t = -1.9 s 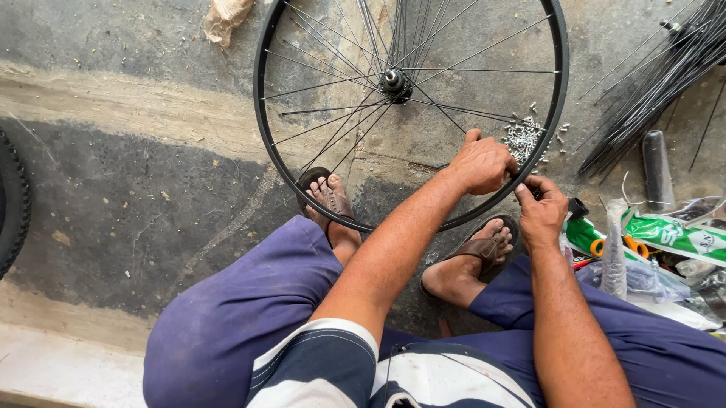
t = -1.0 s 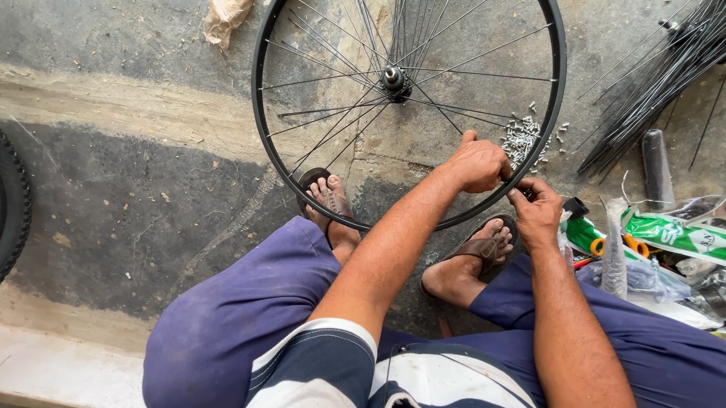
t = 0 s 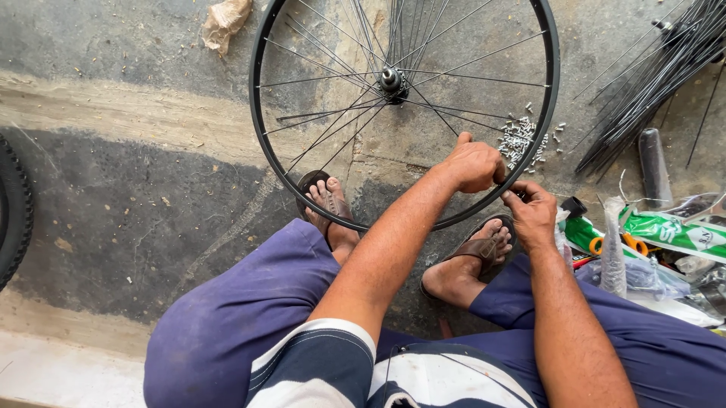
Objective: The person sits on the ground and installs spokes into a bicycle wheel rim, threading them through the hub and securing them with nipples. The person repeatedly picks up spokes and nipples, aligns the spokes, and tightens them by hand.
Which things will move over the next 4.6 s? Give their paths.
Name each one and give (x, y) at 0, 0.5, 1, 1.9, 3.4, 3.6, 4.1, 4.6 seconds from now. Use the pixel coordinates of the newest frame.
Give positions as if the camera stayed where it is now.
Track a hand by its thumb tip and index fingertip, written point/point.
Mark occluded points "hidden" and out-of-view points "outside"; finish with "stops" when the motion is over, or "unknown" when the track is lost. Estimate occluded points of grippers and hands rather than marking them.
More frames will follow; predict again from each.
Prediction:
left hand: (483, 174)/(496, 186) (486, 176)/(496, 185) (507, 180)/(516, 160) (508, 176)/(521, 161) (495, 173)/(509, 163) (500, 171)/(508, 165) (498, 173)/(513, 159) (509, 161)/(516, 155)
right hand: (504, 193)/(506, 186) (502, 192)/(505, 184) (509, 185)/(514, 176) (528, 216)/(521, 206) (470, 214)/(470, 212) (471, 215)/(471, 213) (474, 213)/(474, 211) (480, 201)/(479, 202)

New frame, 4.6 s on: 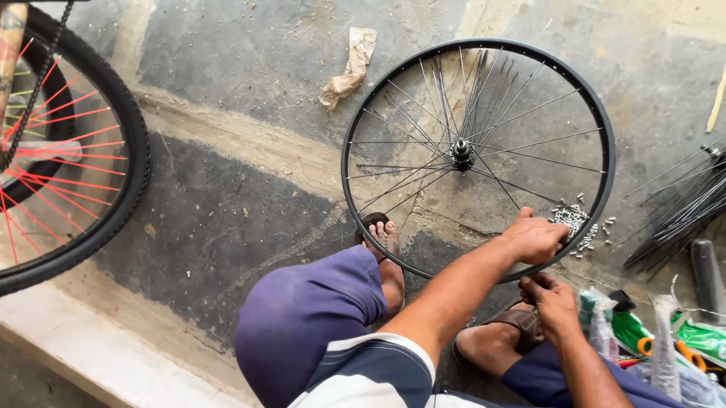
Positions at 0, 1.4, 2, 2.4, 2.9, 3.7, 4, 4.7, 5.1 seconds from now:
thin black spoke: (503, 188) (520, 191) (520, 191) (520, 191) (520, 191) hidden hidden hidden hidden
thin black spoke: hidden hidden (411, 178) (422, 188) (480, 196) (505, 210) (509, 209) (505, 211) (503, 212)
left hand: (557, 243)/(564, 239) (447, 139)/(447, 132) (429, 152)/(422, 151) (417, 171)/(407, 180) (488, 229)/(486, 244) (550, 249)/(542, 252) (558, 252)/(550, 253) (554, 259)/(550, 255) (548, 257)/(538, 260)
right hand: (522, 278)/(521, 280) (546, 269)/(544, 272) (536, 267)/(531, 271) (530, 264)/(527, 267) (518, 254)/(516, 257) (560, 279)/(562, 275) (564, 273)/(567, 266) (554, 272)/(557, 266) (546, 274)/(550, 266)

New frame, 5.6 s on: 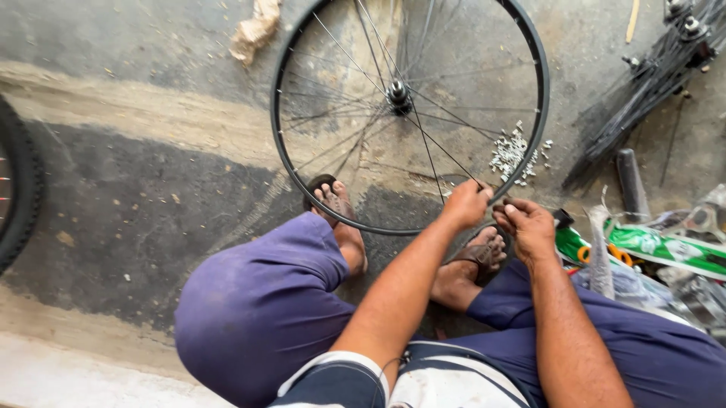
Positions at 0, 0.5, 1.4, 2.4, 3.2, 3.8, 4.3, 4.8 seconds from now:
thin black spoke: (447, 153) (446, 151) (440, 154) (460, 142) (460, 142) (460, 142) hidden hidden
thin black spoke: (429, 153) (429, 153) (429, 153) (439, 150) (447, 139) (449, 139) (445, 126) (444, 127)
left hand: (494, 189)/(488, 192) (495, 186)/(485, 186) (487, 185)/(473, 188) (463, 194)/(459, 192) (486, 190)/(477, 180) (488, 191)/(478, 181) (503, 193)/(508, 173) (498, 195)/(504, 183)
right hand: (509, 205)/(506, 199) (500, 204)/(498, 196) (484, 209)/(481, 204) (501, 202)/(500, 195) (494, 216)/(496, 210) (496, 214)/(499, 207) (502, 204)/(504, 200) (492, 204)/(498, 199)

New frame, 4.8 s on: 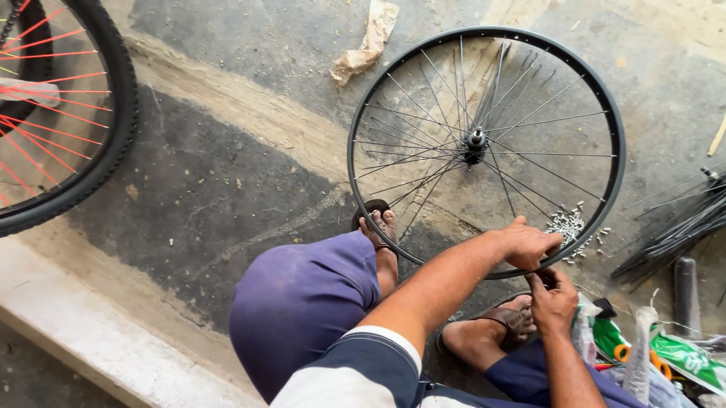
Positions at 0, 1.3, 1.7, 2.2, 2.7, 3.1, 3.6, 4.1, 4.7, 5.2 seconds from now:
black bicycle wheel rim with hub and spokes: (481, 147) (479, 152) (476, 151) (474, 150) (474, 146) (472, 143) (465, 143) (468, 142) (468, 140) (471, 134)
thin black spoke: (504, 186) (501, 187) (501, 191) (497, 191) (505, 202) stops
thin black spoke: hidden hidden hidden hidden hidden hidden hidden (416, 178) (463, 182) (475, 173)
left hand: (542, 266)/(550, 256) (532, 260)/(546, 254) (529, 259)/(544, 255) (524, 256)/(538, 254) (449, 146)/(455, 144) (430, 151)/(433, 146) (426, 140)/(425, 139) (451, 188)/(429, 160) (465, 196)/(467, 180) (480, 186)/(482, 172)
right hand: (531, 273)/(538, 269) (515, 285)/(516, 285) (505, 278)/(504, 275) (501, 275)/(501, 275) (497, 268)/(497, 271) (492, 265)/(493, 268) (498, 261)/(499, 265) (495, 262)/(496, 266) (499, 257)/(501, 262) (486, 255)/(489, 262)

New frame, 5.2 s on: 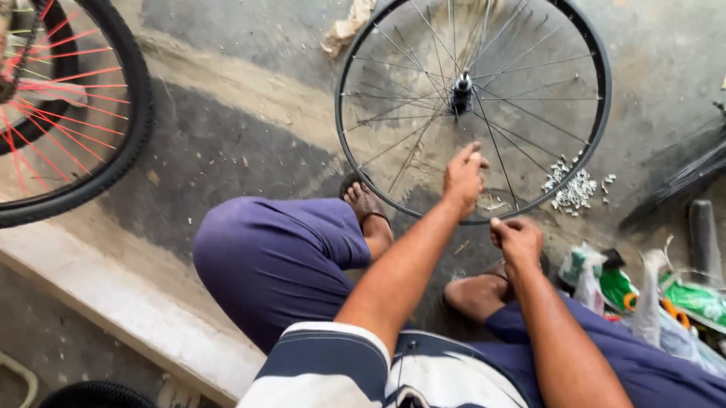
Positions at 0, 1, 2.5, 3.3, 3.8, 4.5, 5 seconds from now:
black bicycle wheel rim with hub and spokes: (467, 96) (465, 98) (478, 111) (474, 111) (473, 110) (463, 105) (460, 108)
thin black spoke: (472, 134) (463, 150) (500, 163) (497, 164) (496, 164) (486, 163) (481, 156)
left hand: (477, 146)/(479, 132) (469, 179)/(464, 186) (536, 208)/(532, 207) (527, 207)/(530, 204) (526, 206)/(529, 202) (529, 216)/(535, 202) (523, 216)/(532, 203)
right hand: (491, 218)/(495, 225) (491, 221)/(497, 227) (547, 237)/(550, 233) (541, 238)/(543, 235) (539, 237)/(543, 232) (525, 227)/(531, 219) (521, 225)/(526, 217)

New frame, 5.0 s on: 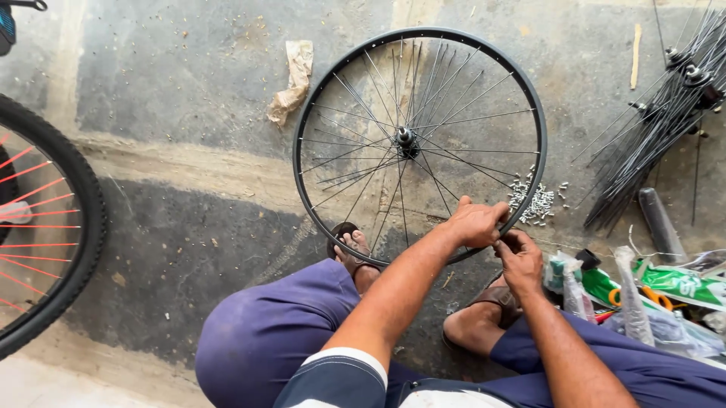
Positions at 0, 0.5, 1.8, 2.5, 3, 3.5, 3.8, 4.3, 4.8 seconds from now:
thin black spoke: (439, 189) (439, 189) (439, 189) (445, 188) (455, 182) (456, 185) (445, 172) stops
left hand: (496, 233)/(501, 220) (498, 236)/(506, 217) (490, 230)/(500, 220) (473, 231)/(463, 229) (508, 224)/(497, 221) (507, 224)/(497, 222) (509, 226)/(511, 217) (514, 231)/(516, 218) (509, 227)/(515, 215)
right hand: (496, 241)/(499, 233) (498, 242)/(500, 233) (486, 250)/(483, 247) (506, 242)/(505, 241) (524, 246)/(528, 240) (520, 245)/(523, 239) (514, 242)/(520, 236) (512, 239)/(518, 233) (509, 238)/(518, 231)

